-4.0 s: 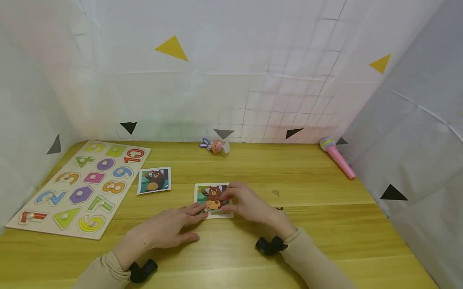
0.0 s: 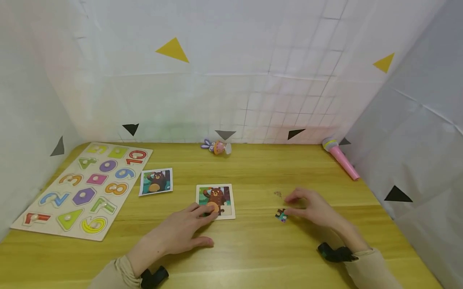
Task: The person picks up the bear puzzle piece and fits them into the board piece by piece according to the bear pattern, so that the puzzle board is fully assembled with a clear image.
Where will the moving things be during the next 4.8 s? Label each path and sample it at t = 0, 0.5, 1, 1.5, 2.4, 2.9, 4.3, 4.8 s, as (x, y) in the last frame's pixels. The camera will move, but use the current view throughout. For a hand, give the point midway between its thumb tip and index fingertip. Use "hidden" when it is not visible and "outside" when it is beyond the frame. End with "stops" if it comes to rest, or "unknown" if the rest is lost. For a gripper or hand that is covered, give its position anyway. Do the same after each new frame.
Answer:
teal and brown corner puzzle piece: (281, 215) (281, 215) (281, 212) (277, 210) (227, 209) stops
right hand: (289, 207) (290, 215) (288, 214) (284, 211) (235, 209) stops

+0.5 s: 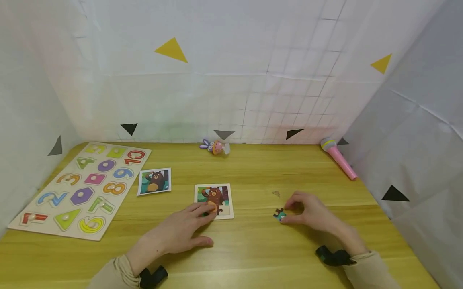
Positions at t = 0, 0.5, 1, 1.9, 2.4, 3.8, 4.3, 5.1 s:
teal and brown corner puzzle piece: (279, 214) (279, 212) (275, 209) (226, 208) stops
right hand: (288, 215) (287, 213) (283, 211) (234, 208) stops

